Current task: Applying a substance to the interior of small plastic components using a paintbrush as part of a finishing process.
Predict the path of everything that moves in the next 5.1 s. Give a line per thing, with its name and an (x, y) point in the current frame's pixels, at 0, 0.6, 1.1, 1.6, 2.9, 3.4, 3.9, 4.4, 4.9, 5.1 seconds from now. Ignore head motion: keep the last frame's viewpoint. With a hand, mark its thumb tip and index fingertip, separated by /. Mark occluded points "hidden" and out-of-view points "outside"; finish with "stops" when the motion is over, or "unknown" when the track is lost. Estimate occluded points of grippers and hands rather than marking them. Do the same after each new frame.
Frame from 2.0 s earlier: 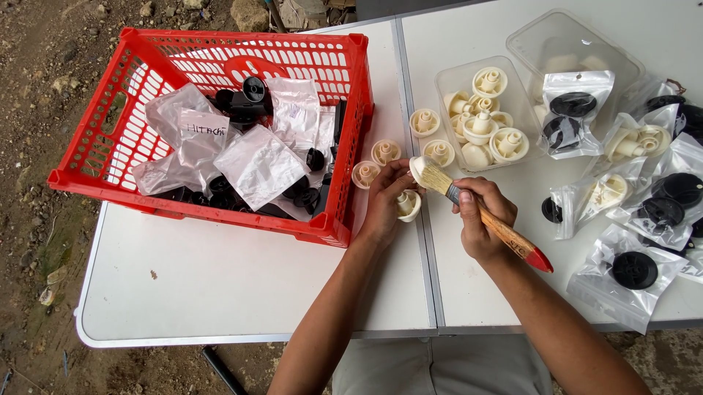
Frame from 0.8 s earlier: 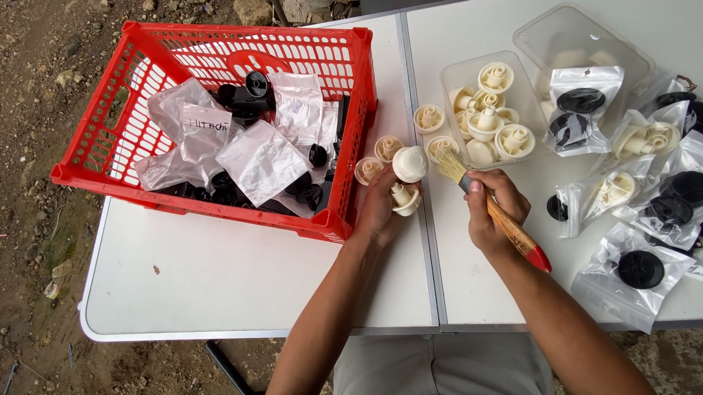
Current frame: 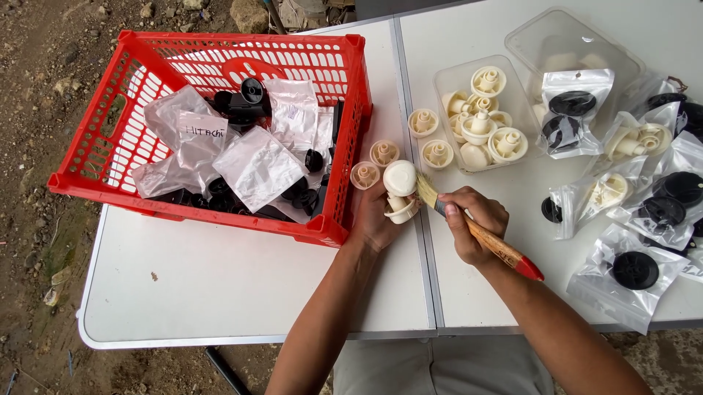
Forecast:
wooden paintbrush with red tip: (479, 230) (478, 219) (479, 225) (469, 221) (480, 225) (488, 222) (477, 199) (475, 194) (473, 203) (478, 202)
cream plastic knob: (400, 178) (405, 168) (408, 167) (412, 172) (412, 175) (410, 173) (422, 177) (437, 182) (436, 189) (420, 175)
left hand: (398, 174)/(409, 180) (395, 168)/(403, 157) (395, 165)/(400, 155) (404, 170)/(404, 161) (406, 176)/(404, 168) (414, 177)/(401, 167) (428, 186)/(415, 179) (432, 202)/(420, 187) (420, 181)/(437, 168) (403, 174)/(419, 162)
right hand: (452, 203)/(442, 204) (461, 193)/(453, 185) (459, 194)/(448, 201) (449, 193)/(440, 200) (464, 202)/(452, 193) (472, 199)/(453, 195) (450, 183)/(454, 163) (447, 182)/(470, 160) (447, 179)/(463, 169) (454, 181)/(459, 165)

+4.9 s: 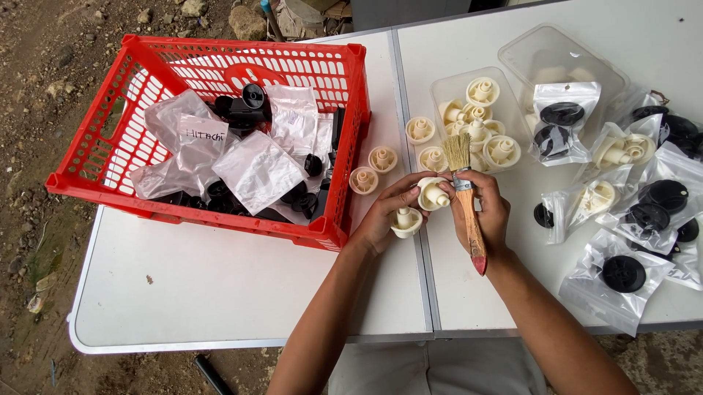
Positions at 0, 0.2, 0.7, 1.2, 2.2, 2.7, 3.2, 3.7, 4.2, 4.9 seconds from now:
wooden paintbrush with red tip: (469, 206) (474, 206) (464, 226) (478, 207) (473, 220) (459, 202) (545, 85) (415, 201) (431, 187) (433, 203)
cream plastic knob: (434, 193) (418, 180) (411, 173) (418, 178) (414, 175) (429, 192) (498, 115) stops
cream plastic knob: (405, 221) (401, 212) (398, 207) (402, 209) (400, 205) (406, 218) (404, 209) (397, 196) (407, 168) (394, 158)
left hand: (418, 185)/(434, 173) (401, 179)/(417, 168) (398, 174)/(406, 151) (408, 178)/(413, 158) (397, 166)/(407, 158) (417, 181)/(427, 174) (402, 173)/(417, 174) (373, 165)/(384, 160) (394, 170)/(400, 154) (376, 159)/(383, 140)
right hand: (444, 183)/(460, 174) (451, 185)/(456, 169) (437, 204)/(437, 200) (459, 187)/(459, 177) (446, 192)/(442, 186) (420, 206)/(441, 194) (501, 106)/(525, 76) (400, 212)/(394, 190) (404, 186)/(413, 177) (418, 191)/(420, 172)

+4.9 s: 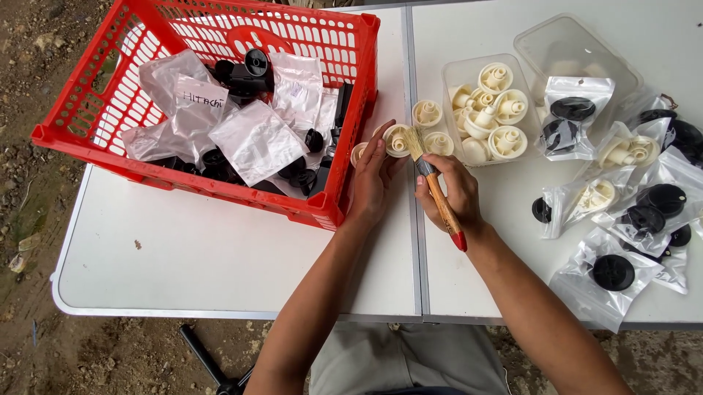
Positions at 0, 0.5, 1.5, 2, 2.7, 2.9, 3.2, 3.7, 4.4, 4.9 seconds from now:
wooden paintbrush with red tip: (435, 189) (448, 199) (448, 199) (457, 207) (456, 199) (447, 202) (457, 210) (443, 202) (460, 202) (456, 199)
cream plastic knob: (399, 140) (399, 142) (400, 147) (397, 159) (395, 152) (402, 151) (401, 149) (401, 153) (405, 163) (410, 159)
left hand: (380, 139)/(389, 120) (380, 145)/(384, 122) (383, 155)/(394, 132) (376, 139)/(399, 146) (372, 138)/(395, 139) (384, 142)/(398, 132) (384, 142)/(397, 129) (388, 144)/(401, 130) (388, 144)/(410, 139) (401, 152)/(409, 135)
right hand: (421, 175)/(424, 156) (432, 174)/(427, 169) (426, 172)/(430, 162) (431, 179)/(426, 181) (448, 178)/(443, 164) (433, 181)/(428, 165) (446, 185)/(434, 174) (425, 175)/(419, 168) (444, 173)/(433, 169) (445, 178)/(440, 163)

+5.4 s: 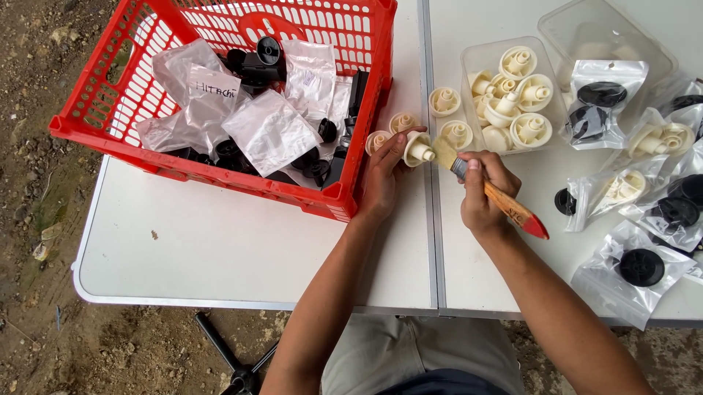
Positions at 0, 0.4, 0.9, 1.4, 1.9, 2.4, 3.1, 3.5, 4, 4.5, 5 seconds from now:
wooden paintbrush with red tip: (491, 192) (478, 196) (467, 192) (476, 186) (487, 194) (474, 189) (487, 200) (477, 202) (466, 204) (468, 211) (473, 212)
cream plastic knob: (417, 149) (416, 154) (421, 148) (421, 151) (414, 163) (421, 149) (414, 147) stops
left hand: (400, 133)/(421, 124) (400, 132)/(419, 138) (413, 136)/(424, 120) (405, 136)/(419, 124) (410, 132)/(435, 141) (410, 135)/(424, 125) (402, 136)/(419, 129) (402, 136)/(419, 129) (402, 136)/(420, 131) (401, 137)/(420, 131) (396, 136)/(415, 128)
right hand: (479, 159)/(460, 160) (456, 165)/(443, 166) (452, 171)/(445, 160) (459, 159)/(445, 165) (469, 163)/(451, 166) (458, 165)/(454, 153) (477, 176)/(462, 164) (466, 180)/(453, 169) (449, 180)/(440, 170) (449, 183)/(437, 187) (456, 188)/(442, 179)

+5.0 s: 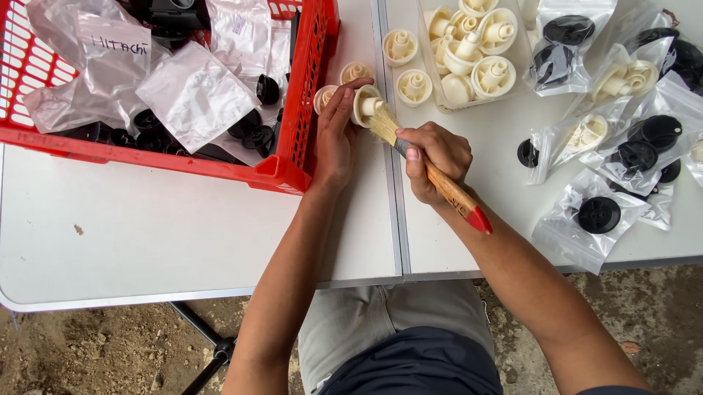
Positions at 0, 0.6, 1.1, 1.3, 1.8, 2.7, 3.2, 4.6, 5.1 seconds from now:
wooden paintbrush with red tip: (433, 173) (416, 164) (424, 168) (437, 156) (436, 159) (442, 159) (443, 163) (448, 156) (446, 153)
cream plastic knob: (367, 105) (373, 105) (367, 104) (370, 106) (377, 100) (380, 105) (379, 101) (382, 104) (390, 106)
left hand: (345, 90)/(367, 79) (350, 92)/(368, 78) (346, 90)/(364, 76) (347, 88)/(368, 78) (361, 92)/(367, 71) (365, 96)/(370, 74) (364, 92)/(371, 71) (401, 125)/(381, 78) (403, 125)/(388, 81)
right hand: (413, 148)/(399, 138) (390, 136)/(380, 131) (401, 137)/(389, 141) (419, 123)/(402, 119) (422, 134)/(407, 120) (421, 126)/(408, 139) (424, 130)/(405, 135) (438, 125)/(415, 118) (435, 124)/(416, 113)

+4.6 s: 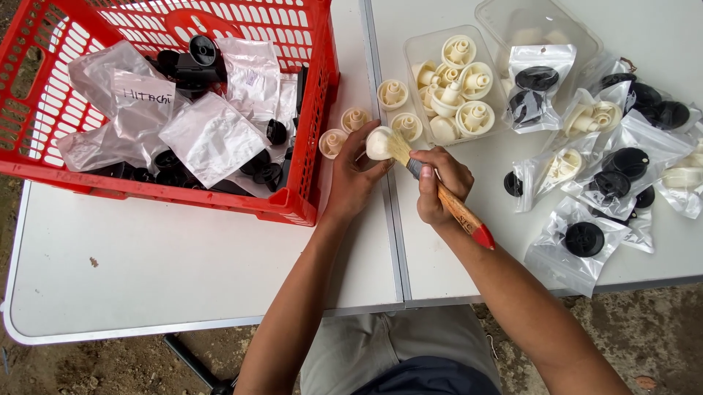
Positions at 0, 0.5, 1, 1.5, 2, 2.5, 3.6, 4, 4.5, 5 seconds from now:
wooden paintbrush with red tip: (439, 189) (437, 185) (441, 189) (439, 187) (446, 189) (453, 198) (427, 177) (434, 176) (430, 172) (421, 183)
cream plastic knob: (379, 144) (386, 146) (378, 144) (381, 145) (378, 150) (380, 151) (445, 67) stops
cream plastic knob: (355, 120) (355, 120) (355, 120) (355, 120) (355, 120) (355, 120) (355, 120) (378, 125) (364, 128) (369, 129)
cream plastic knob: (333, 143) (333, 143) (333, 143) (333, 143) (333, 143) (333, 143) hidden hidden (358, 154) (355, 153)
left hand: (397, 162)/(378, 122) (398, 162)/(384, 124) (386, 162)/(377, 122) (382, 164)/(377, 124) (381, 168)/(377, 127) (384, 169)/(378, 132) (369, 144)/(361, 108) (383, 138)/(377, 111) (376, 139)/(352, 110) (366, 146)/(360, 107)
right hand: (429, 162)/(409, 156) (427, 161)/(409, 151) (425, 161)/(404, 164) (420, 164)/(404, 177) (427, 164)/(410, 179) (433, 176)/(418, 189) (407, 160)/(397, 180) (418, 158)/(403, 176) (416, 154)/(423, 133) (400, 158)/(390, 150)

